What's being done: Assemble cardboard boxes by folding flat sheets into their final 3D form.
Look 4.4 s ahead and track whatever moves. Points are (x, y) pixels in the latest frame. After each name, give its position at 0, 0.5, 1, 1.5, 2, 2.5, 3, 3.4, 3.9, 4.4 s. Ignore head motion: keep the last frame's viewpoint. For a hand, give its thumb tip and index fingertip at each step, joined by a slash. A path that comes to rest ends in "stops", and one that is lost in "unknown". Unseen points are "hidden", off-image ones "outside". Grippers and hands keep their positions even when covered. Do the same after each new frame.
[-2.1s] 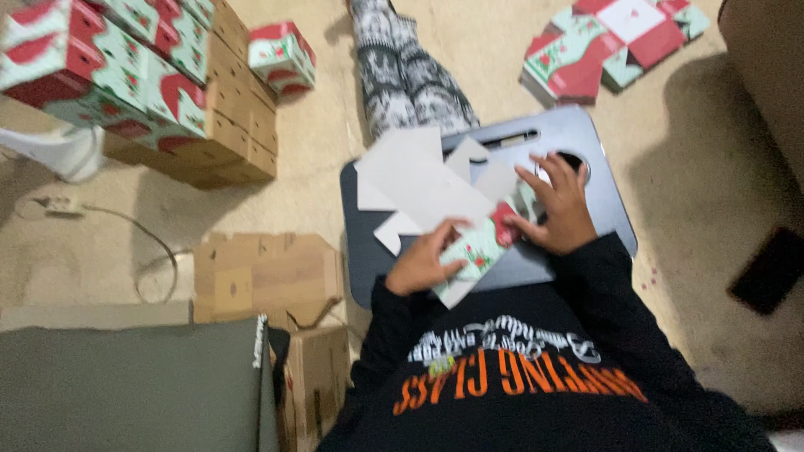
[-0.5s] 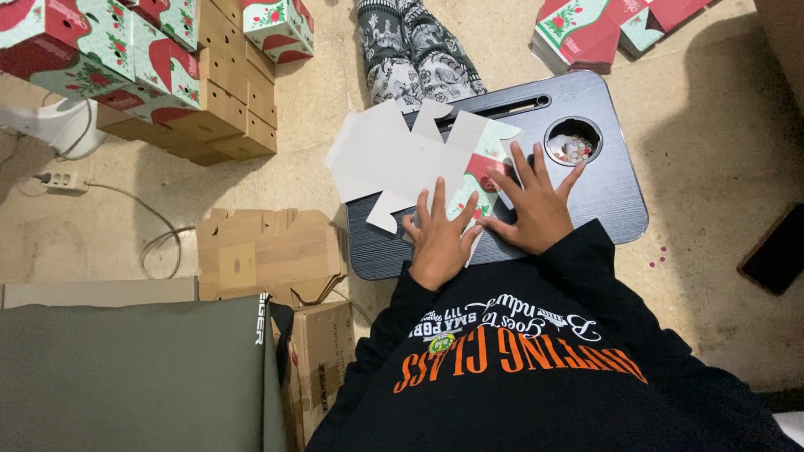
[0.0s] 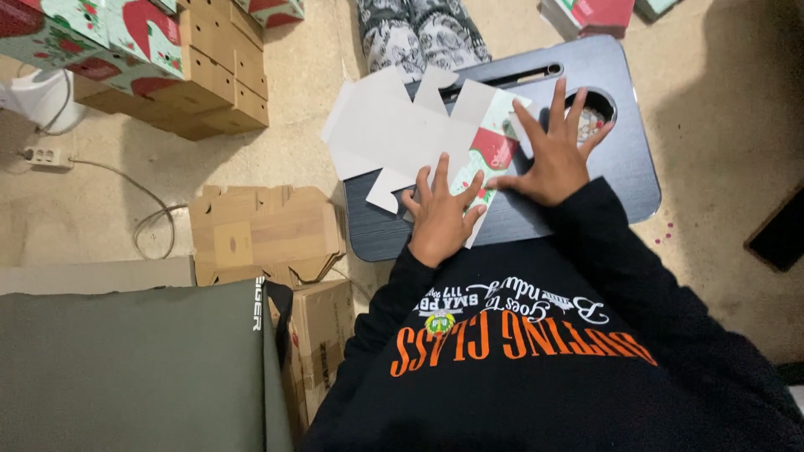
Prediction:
red and green printed cardboard box blank: (430, 151) (431, 148) (436, 143) (453, 142) (458, 165) (448, 166) (446, 164) (447, 162) (448, 163) (446, 156)
left hand: (481, 209)/(483, 178) (485, 208)/(485, 175) (494, 201)/(461, 163) (482, 195)/(466, 177) (440, 188)/(460, 190) (400, 176)/(403, 167) (455, 201)/(443, 167) (492, 225)/(461, 162) (494, 228)/(465, 159) (488, 219)/(468, 159)
right hand: (489, 190)/(515, 105) (506, 156)/(545, 67) (510, 164)/(526, 146) (503, 176)/(523, 123) (489, 207)/(524, 119) (475, 210)/(471, 156) (470, 224)/(470, 159) (473, 219)/(475, 160) (481, 193)/(484, 153) (512, 143)/(522, 110)

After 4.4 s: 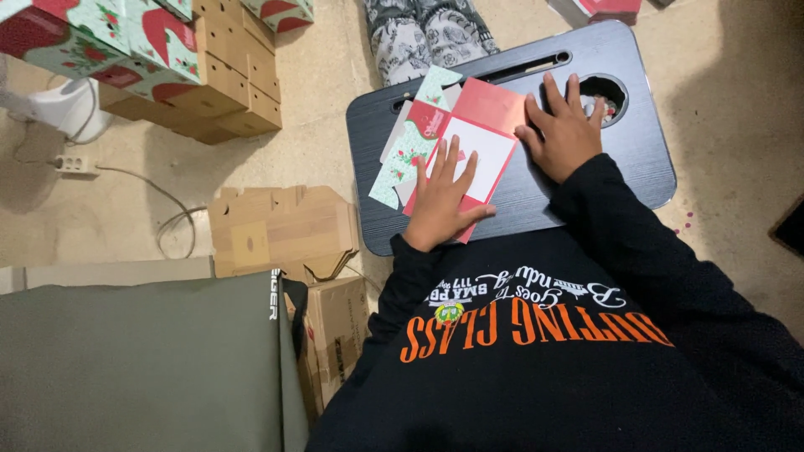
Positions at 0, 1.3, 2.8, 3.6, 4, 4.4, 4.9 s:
red and green printed cardboard box blank: (452, 151) (495, 197) (435, 155) (433, 158) (433, 161) (433, 160) (435, 153)
left hand: (495, 212)/(474, 153) (472, 208)/(456, 160) (478, 213)/(477, 170) unknown
right hand: (518, 135)/(527, 103) (632, 134)/(574, 115) (497, 210)/(491, 181) (516, 210)/(508, 204) (519, 187)/(511, 183) (518, 147)/(511, 143) (526, 165)/(524, 142)

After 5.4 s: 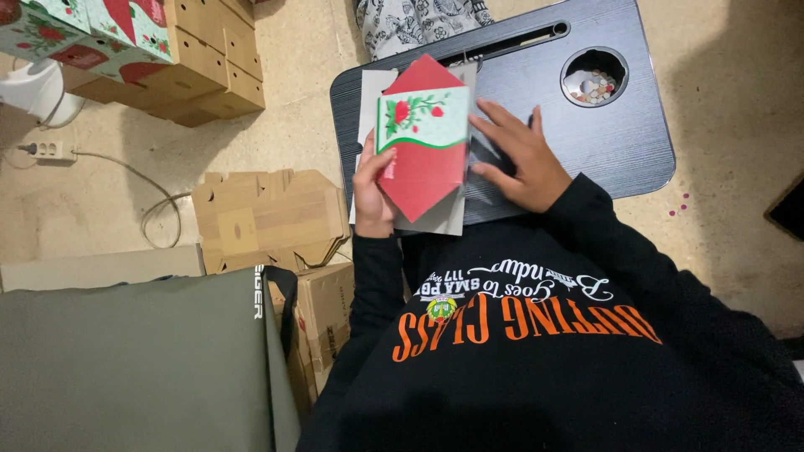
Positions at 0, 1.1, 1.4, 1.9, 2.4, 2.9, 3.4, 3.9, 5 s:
red and green printed cardboard box blank: (418, 141) (409, 146) (409, 146) (410, 146) (414, 147) (417, 143) (443, 137) (455, 122) (434, 114)
left hand: (391, 152)/(387, 116) (458, 183)/(441, 132) (458, 183)/(442, 132) (461, 182)/(444, 132) (394, 159)/(343, 128) (407, 167)/(370, 135) (455, 190)/(435, 139) (463, 187)/(406, 131) (425, 182)/(392, 145)
right hand: (477, 171)/(472, 121) (478, 194)/(467, 187) (478, 192)/(471, 185) (483, 144)/(475, 133) (484, 197)/(473, 171) (479, 208)/(468, 170) (486, 217)/(509, 109) (517, 144)/(527, 108) (559, 117)/(592, 73)

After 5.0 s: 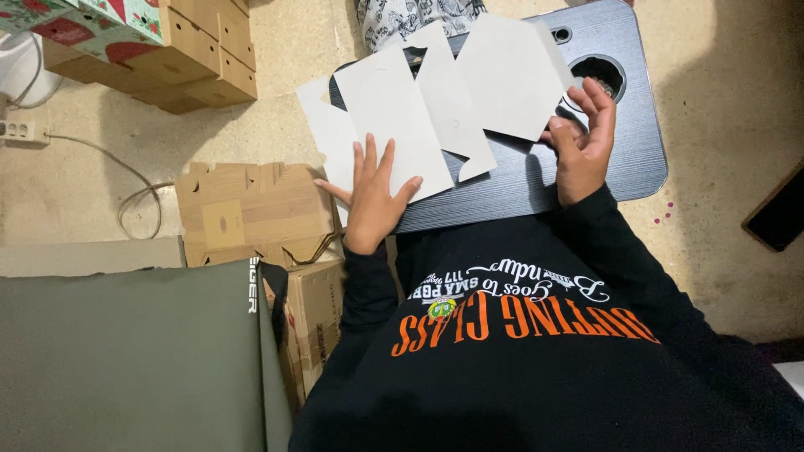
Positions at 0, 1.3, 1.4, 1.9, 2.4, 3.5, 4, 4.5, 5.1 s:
red and green printed cardboard box blank: (433, 113) (440, 104) (438, 104) (461, 98) (466, 100) (472, 92) (473, 91) (474, 94) (472, 100)
left hand: (422, 180)/(390, 142) (474, 208)/(487, 169) (488, 208)/(486, 156) (502, 203)/(493, 148) (500, 205)/(500, 158) (496, 196)/(498, 164) (483, 213)/(488, 160) (473, 208)/(470, 181) (470, 221)/(477, 145)
right hand: (556, 122)/(589, 81) (537, 154)/(534, 128) (524, 172)/(513, 145) (504, 203)/(495, 176) (523, 213)/(516, 204) (521, 148)/(512, 136) (553, 158)/(547, 144) (503, 163)/(492, 146) (503, 171)/(491, 160)

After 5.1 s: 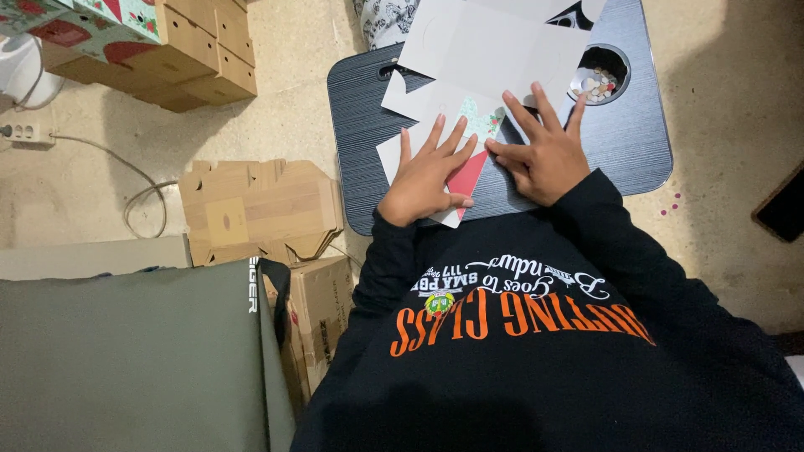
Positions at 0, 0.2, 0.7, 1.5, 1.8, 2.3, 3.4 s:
red and green printed cardboard box blank: (471, 90) (474, 91) (480, 83) (476, 98) (473, 97) (472, 97) (436, 116)
left hand: (470, 213)/(477, 137) (469, 213)/(477, 138) (508, 216)/(519, 155) (508, 192)/(478, 131) (511, 198)/(479, 130) (514, 200)/(491, 139) (508, 191)/(485, 134)
right hand: (503, 162)/(491, 152) (511, 145)/(501, 135) (498, 150)/(494, 118) (546, 160)/(546, 139) (514, 136)/(509, 113) (504, 156)/(502, 148) (524, 126)/(520, 116)

